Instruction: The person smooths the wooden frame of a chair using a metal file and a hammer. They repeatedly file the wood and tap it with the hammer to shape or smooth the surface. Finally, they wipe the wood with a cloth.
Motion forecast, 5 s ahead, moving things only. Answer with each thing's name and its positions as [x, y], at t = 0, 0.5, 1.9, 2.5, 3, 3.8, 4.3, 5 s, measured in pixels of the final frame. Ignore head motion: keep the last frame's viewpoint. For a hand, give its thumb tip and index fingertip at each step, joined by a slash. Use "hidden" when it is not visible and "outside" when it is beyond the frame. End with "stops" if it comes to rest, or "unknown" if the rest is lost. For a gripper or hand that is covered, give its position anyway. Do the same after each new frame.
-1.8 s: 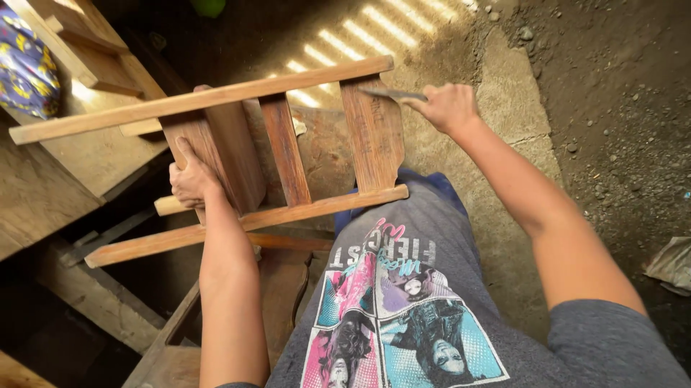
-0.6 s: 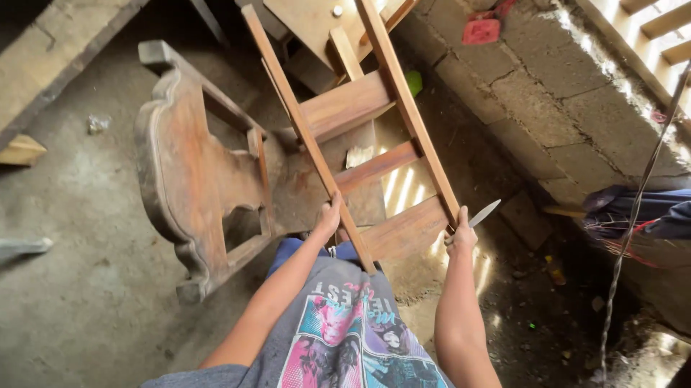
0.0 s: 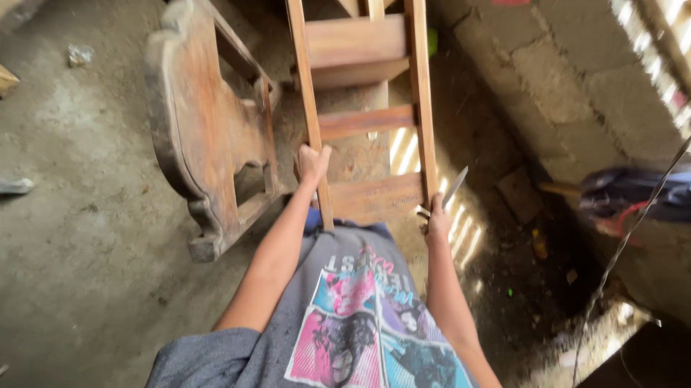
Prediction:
knife-like metal file: [452, 191] [435, 203] [394, 205] [390, 205] [402, 206] [385, 210] [392, 210] [399, 218]
left hand: [331, 151]/[316, 154] [323, 157]/[291, 148] [397, 209]/[387, 187] [390, 212]/[384, 183] [403, 212]/[384, 187] [390, 220]/[385, 185] [400, 217]/[384, 186] [401, 210]/[390, 185]
right hand: [439, 193]/[430, 205] [421, 205]/[415, 216] [397, 220]/[392, 238] [394, 221]/[388, 236] [397, 219]/[390, 235] [388, 227]/[383, 242] [394, 224]/[387, 240] [389, 231]/[394, 243]

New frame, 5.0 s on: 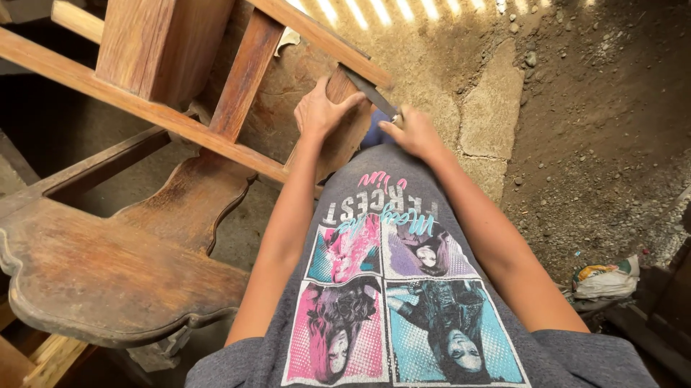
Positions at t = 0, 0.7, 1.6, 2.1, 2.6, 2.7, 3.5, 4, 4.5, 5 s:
knife-like metal file: [376, 98] [355, 104] [361, 92] [342, 108] [350, 102] [355, 99] [358, 94] [343, 120] [360, 93] [343, 107]
left hand: [362, 96]/[332, 83] [354, 101]/[335, 90] [356, 92]/[329, 101] [336, 106]/[327, 86] [342, 101]/[329, 96] [344, 95]/[329, 97] [351, 94]/[330, 104] [334, 120]/[324, 96] [350, 93]/[328, 110] [341, 104]/[330, 94]
right hand: [378, 123]/[398, 121] [369, 117]/[387, 129] [373, 107]/[390, 123] [358, 121]/[375, 136] [363, 115]/[382, 129] [366, 111]/[385, 125] [370, 110]/[388, 125] [359, 130]/[377, 141] [370, 109]/[387, 124] [357, 119]/[375, 131]

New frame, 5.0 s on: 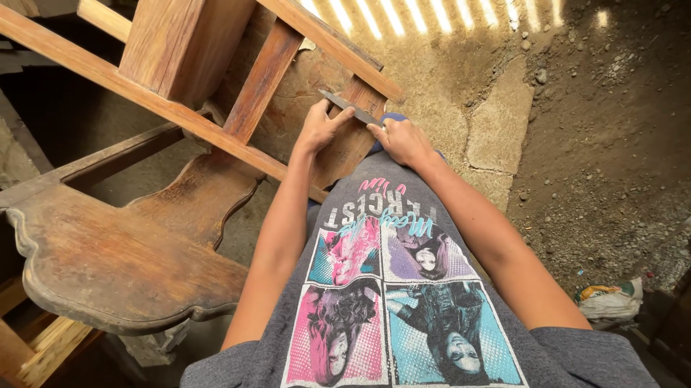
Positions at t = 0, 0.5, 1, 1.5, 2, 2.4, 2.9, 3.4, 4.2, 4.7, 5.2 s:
small wooden slat-back chair: [262, 81] [264, 83] [264, 86] [264, 87] [265, 82] [268, 81] [269, 85] [263, 84] [307, 109] [286, 90] [262, 90]
knife-like metal file: [356, 111] [370, 97] [370, 99] [371, 101] [371, 98] [376, 98] [380, 102] [364, 111] [366, 95] [369, 92] [367, 100]
left hand: [355, 109]/[344, 99] [362, 97]/[344, 108] [361, 98]/[342, 112] [363, 100]/[344, 116] [367, 101]/[345, 114] [370, 102]/[346, 116] [370, 106]/[349, 112] [357, 120]/[338, 119] [339, 134]/[331, 130] [344, 129]/[329, 143] [372, 130]/[338, 114]
right hand: [370, 124]/[387, 137] [376, 113]/[391, 129] [379, 113]/[397, 132] [382, 113]/[396, 134] [382, 116]/[396, 137] [386, 116]/[400, 135] [388, 119]/[403, 136] [375, 127]/[394, 142] [376, 130]/[392, 129] [382, 125]/[399, 123] [370, 133]/[387, 124]

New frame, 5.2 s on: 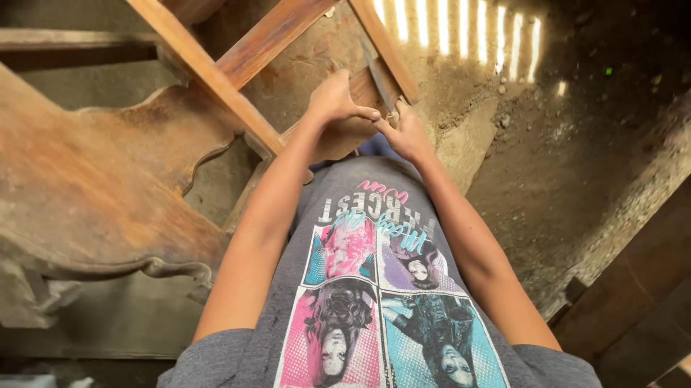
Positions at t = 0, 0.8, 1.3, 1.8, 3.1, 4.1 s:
small wooden slat-back chair: [275, 34] [287, 27] [290, 29] [293, 32] [291, 33] [283, 36]
knife-like metal file: [381, 85] [385, 102] [391, 99] [396, 101] [396, 109] [394, 116]
left hand: [380, 116]/[347, 90] [389, 103]/[363, 79] [392, 99]/[363, 79] [395, 99]/[363, 82] [393, 102]/[361, 83] [387, 99]/[357, 80]
right hand: [376, 119]/[393, 115] [400, 122]/[407, 139] [403, 119]/[409, 138] [405, 120]/[415, 137] [404, 130]/[413, 146] [403, 128]/[410, 145]

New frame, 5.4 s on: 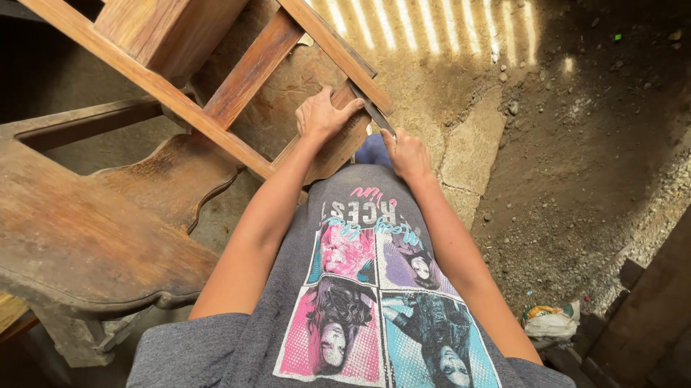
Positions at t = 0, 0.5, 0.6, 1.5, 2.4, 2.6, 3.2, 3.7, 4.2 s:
knife-like metal file: [374, 112] [368, 113] [371, 114] [364, 118] [370, 123] [376, 114] [366, 108] [359, 116] [365, 103]
left hand: [360, 101]/[336, 100] [354, 107]/[333, 102] [356, 103]/[333, 102] [353, 110]/[337, 100] [360, 115]/[335, 97] [366, 103]/[333, 94] [353, 103]/[329, 99] [349, 109]/[332, 98] [349, 146]/[323, 101]
right hand: [381, 131]/[396, 146] [378, 135]/[393, 148] [379, 132]/[393, 145] [373, 137]/[384, 151] [377, 143]/[391, 154] [383, 134]/[397, 145] [373, 129]/[387, 142] [367, 136]/[385, 149] [370, 128]/[383, 142]

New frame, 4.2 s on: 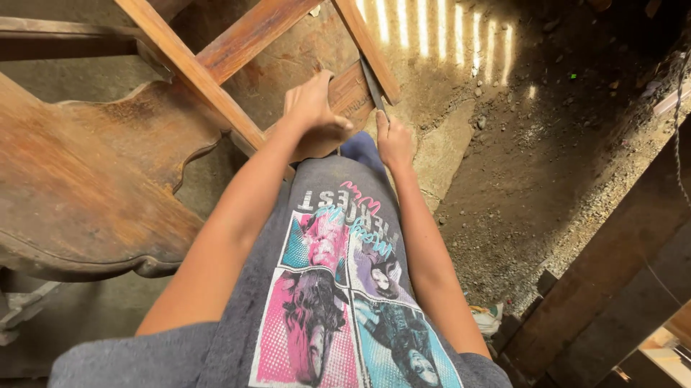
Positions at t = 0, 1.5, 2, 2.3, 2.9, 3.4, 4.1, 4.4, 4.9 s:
small wooden slat-back chair: [259, 32] [262, 28] [255, 26] [255, 28] [272, 49] [263, 69] [281, 69] [285, 62] [274, 53]
knife-like metal file: [374, 88] hidden [417, 56] [407, 41] [412, 36] [372, 77] [374, 77] [376, 78] [358, 104]
left hand: [354, 129]/[332, 77] [350, 130]/[324, 92] [245, 55]/[220, 61] [188, 47]/[172, 53] [267, 125]/[268, 141] [250, 123]/[258, 122] [239, 131]/[257, 147] [238, 130]/[259, 130] [240, 127]/[257, 125]
right hand: [376, 114]/[383, 131] [455, 111]/[431, 127] [396, 80]/[401, 97] [396, 74]/[401, 90] [406, 78]/[403, 98] [376, 110]/[382, 130] [383, 107]/[386, 124] [383, 109]/[389, 125] [372, 129]/[376, 142]

